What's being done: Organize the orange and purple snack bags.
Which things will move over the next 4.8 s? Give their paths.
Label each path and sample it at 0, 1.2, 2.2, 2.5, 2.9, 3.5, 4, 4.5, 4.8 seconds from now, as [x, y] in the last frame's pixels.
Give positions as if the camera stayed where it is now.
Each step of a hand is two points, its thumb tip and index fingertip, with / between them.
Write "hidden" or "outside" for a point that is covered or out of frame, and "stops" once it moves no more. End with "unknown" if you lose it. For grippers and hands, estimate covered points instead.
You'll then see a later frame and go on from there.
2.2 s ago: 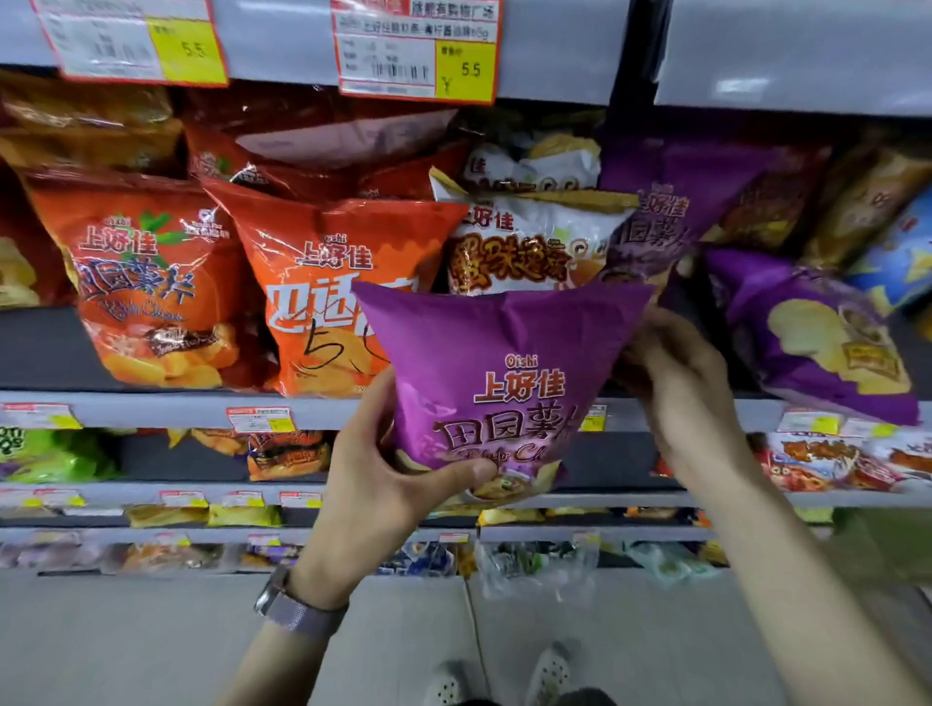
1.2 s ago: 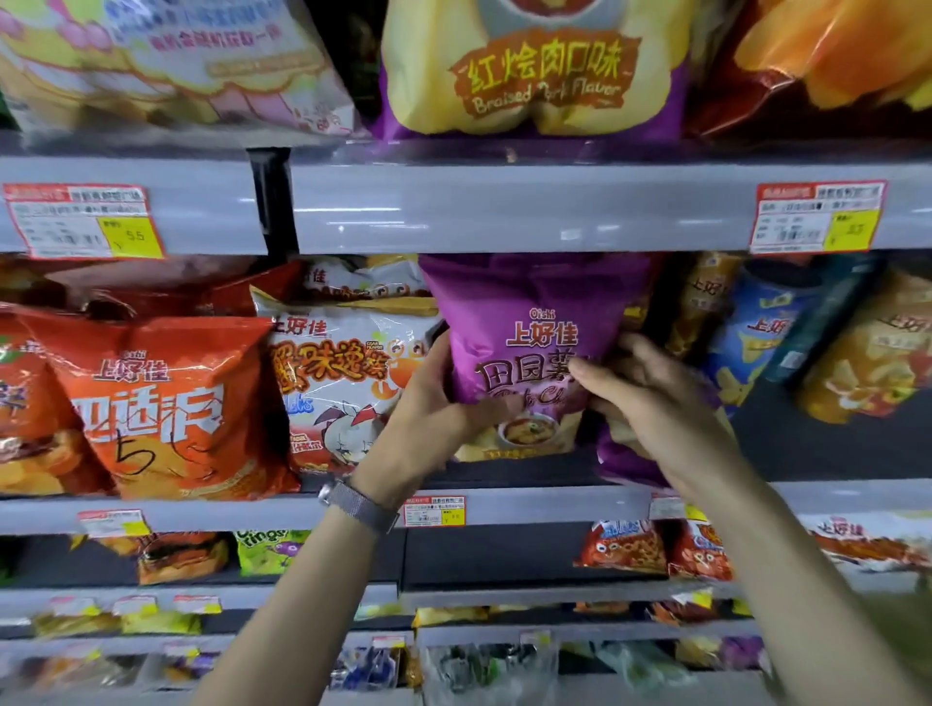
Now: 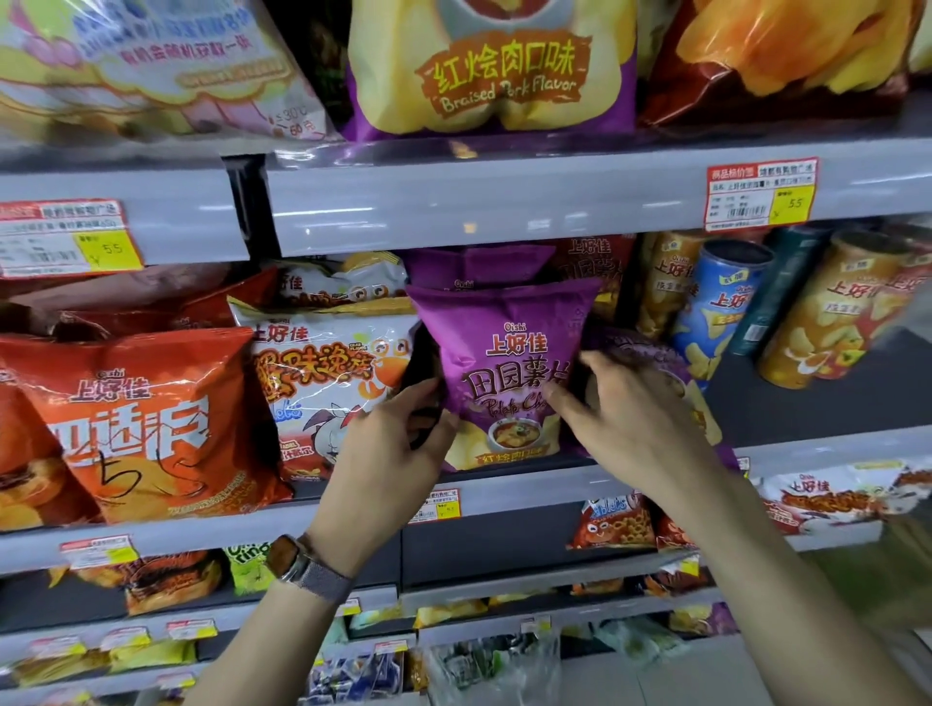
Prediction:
purple braised pork chip bag: [670, 386] [670, 386] [667, 386] [662, 383] [753, 429] outside outside outside outside
left hand: [452, 415]/[452, 381] [621, 424]/[587, 427] [731, 406]/[680, 363] [727, 427]/[709, 379] [884, 500]/[773, 421] outside outside outside outside
right hand: [542, 381]/[571, 375] [705, 409]/[707, 366] [701, 426]/[661, 411] [690, 435]/[649, 417] [812, 483]/[731, 452] outside outside outside outside

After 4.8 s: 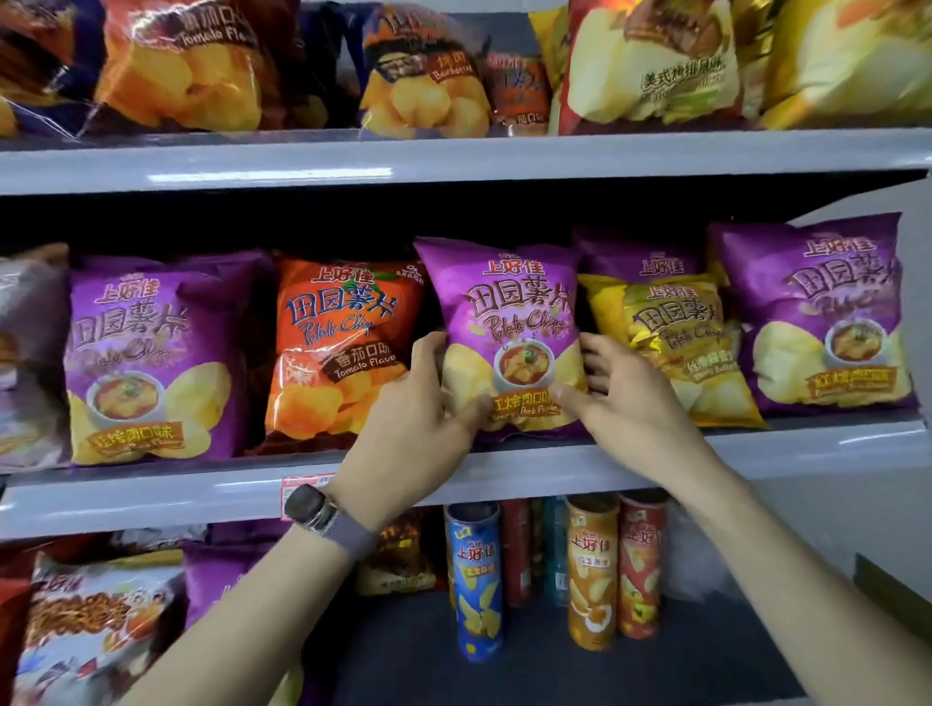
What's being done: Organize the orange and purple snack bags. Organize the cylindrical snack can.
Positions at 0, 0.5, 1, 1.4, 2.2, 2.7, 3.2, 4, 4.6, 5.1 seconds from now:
purple braised pork chip bag: [510, 338] [511, 343] [513, 412] stops
blue chip can: [476, 579] [476, 579] [476, 579] [476, 579] [475, 565] [468, 567] [415, 570] [397, 565] stops
orange chip can: [591, 571] [591, 571] [591, 571] [591, 571] [591, 571] [591, 571] [590, 556] [504, 563] [458, 564] [452, 567]
left hand: [485, 393]/[450, 333] [487, 410]/[444, 330] [468, 484]/[455, 412] [459, 664]/[445, 628] [491, 638]/[449, 592] [487, 632]/[444, 608] [433, 638]/[393, 623] [415, 639]/[378, 613] stops
right hand: [550, 386]/[566, 328] [552, 404]/[563, 364] [576, 460]/[593, 394] [588, 622]/[592, 590] [643, 623]/[667, 574] [629, 623]/[661, 576] [615, 642]/[628, 595] [498, 628]/[525, 598] [450, 627]/[480, 595] [604, 611]/[626, 590]

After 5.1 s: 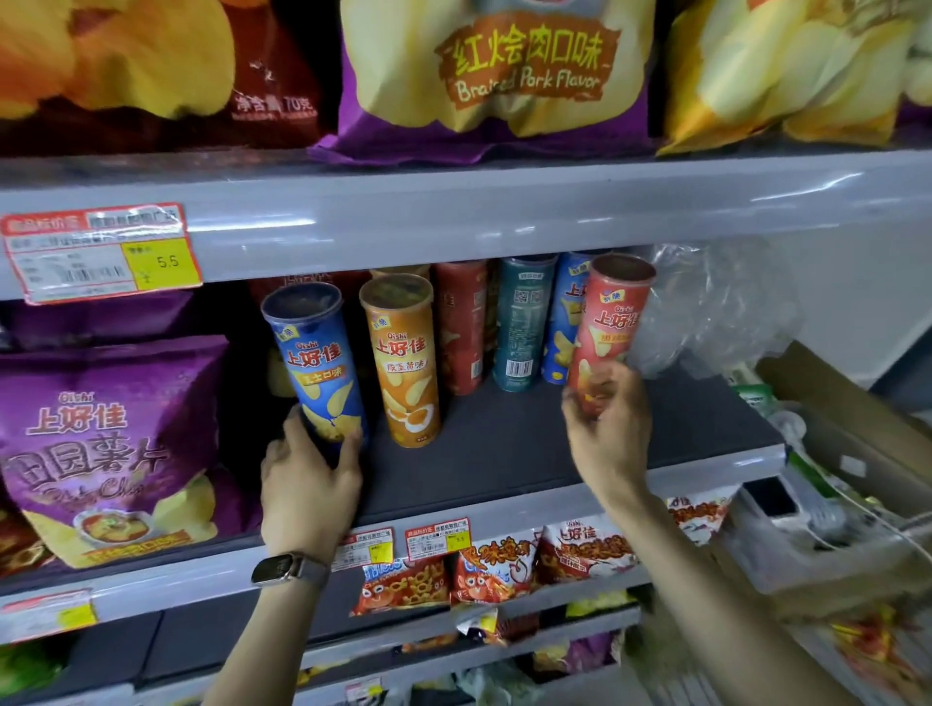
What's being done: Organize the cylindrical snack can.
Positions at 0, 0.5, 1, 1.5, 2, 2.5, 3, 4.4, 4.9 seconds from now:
blue chip can: [317, 364] [319, 363] [319, 363] [319, 364] [305, 366] [445, 368] [598, 353] [601, 334] [602, 340]
red chip can: [607, 332] [593, 336] [476, 352] [469, 352] stops
left hand: [353, 436]/[302, 412] [353, 432]/[299, 411] [353, 429]/[301, 409] [353, 429]/[301, 409] [347, 433]/[301, 411] [437, 468]/[412, 410] [418, 429]/[361, 381] [424, 421]/[384, 380] [421, 420]/[382, 380]
right hand: [566, 394]/[593, 373] [558, 393]/[597, 367] [452, 416]/[491, 377] [442, 413]/[488, 372] [470, 401]/[511, 365] [427, 458]/[445, 401] [575, 402]/[590, 375] [598, 390]/[622, 367] [461, 421]/[484, 386]

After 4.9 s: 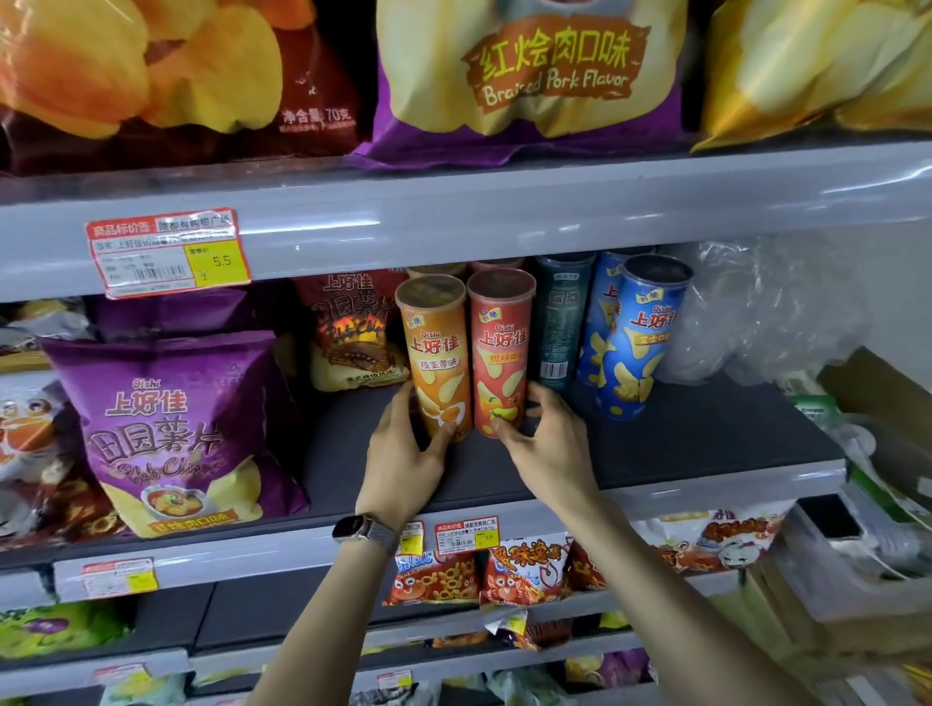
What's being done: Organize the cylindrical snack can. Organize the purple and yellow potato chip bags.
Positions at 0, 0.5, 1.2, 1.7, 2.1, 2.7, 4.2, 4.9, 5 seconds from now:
yellow honey butter chip bag: [815, 70] [815, 70] [815, 70] [815, 70] [780, 7] outside outside outside outside
left hand: [453, 419]/[417, 379] [459, 417]/[431, 390] [566, 513]/[538, 479] outside outside outside outside outside outside
right hand: [492, 422]/[517, 387] [491, 420]/[521, 385] [639, 478]/[627, 444] outside outside outside outside outside outside

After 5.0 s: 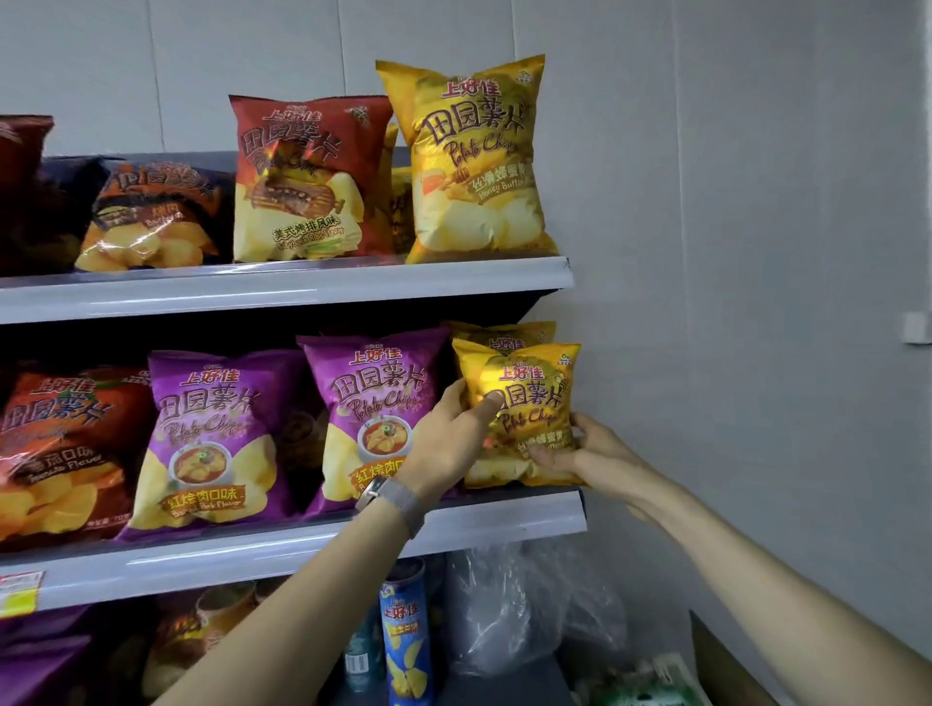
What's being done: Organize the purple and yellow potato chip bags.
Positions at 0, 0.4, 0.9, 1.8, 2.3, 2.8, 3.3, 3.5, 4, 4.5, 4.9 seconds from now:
purple braised pork chip bag: [211, 441] [211, 441] [211, 441] [211, 441] [202, 441] [161, 443] [222, 436] [186, 440] [141, 452] stops
red-orange tomato chip bag: [66, 454] [66, 454] [66, 454] [66, 454] [51, 449] [21, 429] [9, 442] outside outside outside outside
left hand: [506, 387]/[464, 372] [514, 434]/[477, 401] [485, 500]/[482, 466] outside [44, 458]/[22, 430] [41, 442]/outside [10, 444]/outside outside outside outside outside
right hand: [517, 450]/[542, 416] [522, 436]/[536, 425] [547, 483]/[556, 452] [186, 473]/[245, 397] [171, 478]/[252, 401] [141, 493]/[206, 417] [216, 478]/[264, 411] [184, 471]/[227, 402] [19, 466]/[89, 431] outside outside

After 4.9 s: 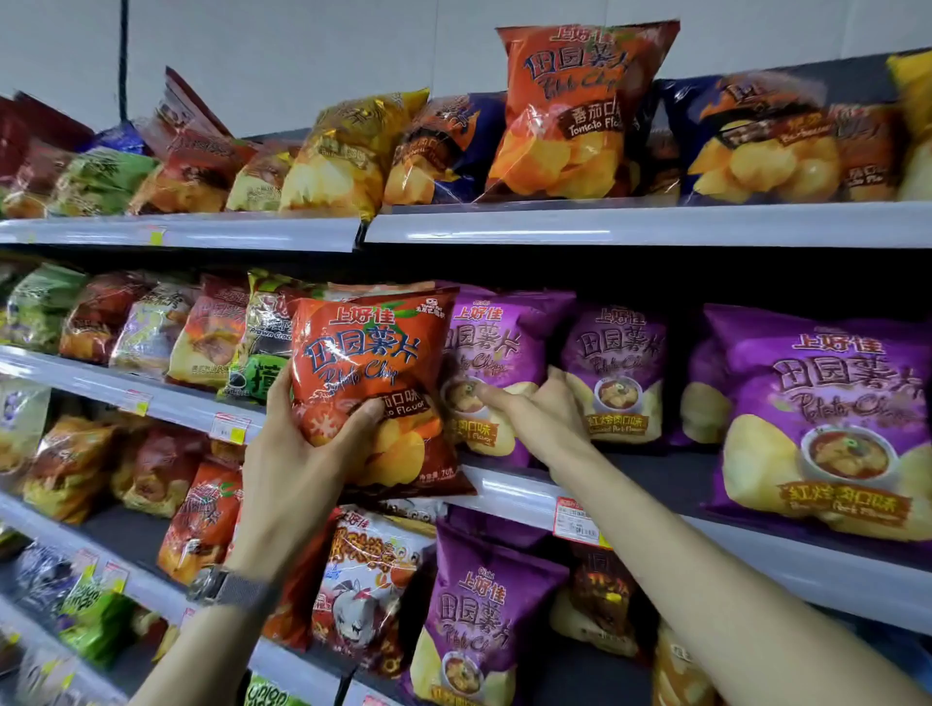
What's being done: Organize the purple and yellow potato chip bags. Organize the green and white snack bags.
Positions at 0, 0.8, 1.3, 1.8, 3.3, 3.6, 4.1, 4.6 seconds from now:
red-orange tomato chip bag: [376, 393] [468, 355] [483, 370] [490, 372] stops
purple braised pork chip bag: [498, 371] [620, 387] [629, 389] [630, 391] [606, 387] stops
left hand: [378, 403]/[317, 358] [469, 361]/[422, 308] [474, 385]/[448, 340] [482, 384]/[444, 345] [253, 452]/[250, 427] [200, 391]/[201, 365] [260, 333]/[233, 316] [279, 343]/[261, 342]
right hand: [471, 384]/[539, 368] [633, 405]/[692, 366] [647, 406]/[693, 365] [628, 414]/[682, 349] [324, 450]/[350, 413] [298, 390]/[350, 335] [322, 368]/[409, 332] [331, 354]/[402, 313]

